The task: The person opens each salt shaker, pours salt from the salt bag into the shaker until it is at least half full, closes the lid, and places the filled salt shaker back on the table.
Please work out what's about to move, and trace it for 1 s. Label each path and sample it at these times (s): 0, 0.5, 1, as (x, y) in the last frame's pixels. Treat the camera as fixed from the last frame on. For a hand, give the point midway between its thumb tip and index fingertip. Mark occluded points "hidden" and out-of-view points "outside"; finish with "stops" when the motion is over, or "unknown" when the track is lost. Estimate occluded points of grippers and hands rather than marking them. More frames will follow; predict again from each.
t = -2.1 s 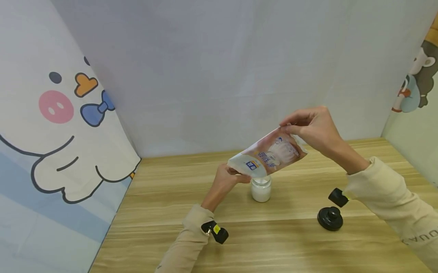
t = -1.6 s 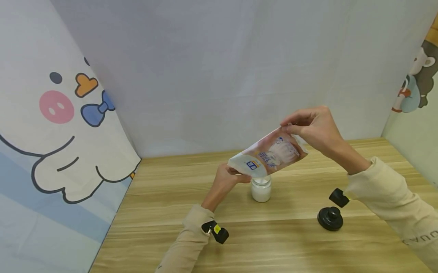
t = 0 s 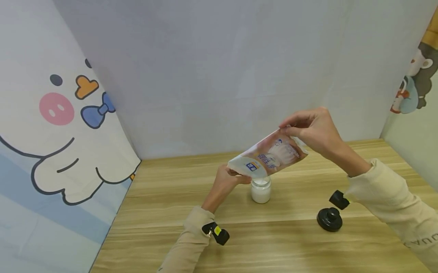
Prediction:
right hand: (274, 129) (274, 130) (287, 134)

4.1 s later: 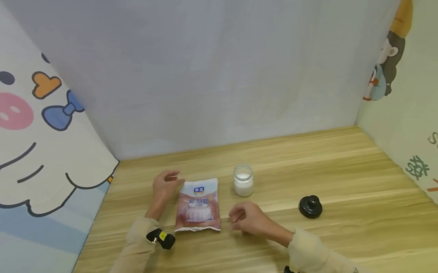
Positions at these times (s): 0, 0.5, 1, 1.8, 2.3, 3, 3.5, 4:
black shaker lid: (311, 206) (311, 206) (311, 206) (307, 204) (288, 179) (246, 169) (241, 170) (241, 171)
left hand: (181, 173) (197, 169) (219, 171) (238, 175) stops
right hand: (228, 217) (257, 198) (288, 187) (293, 199) (276, 176) (237, 168) (233, 169) (234, 170)

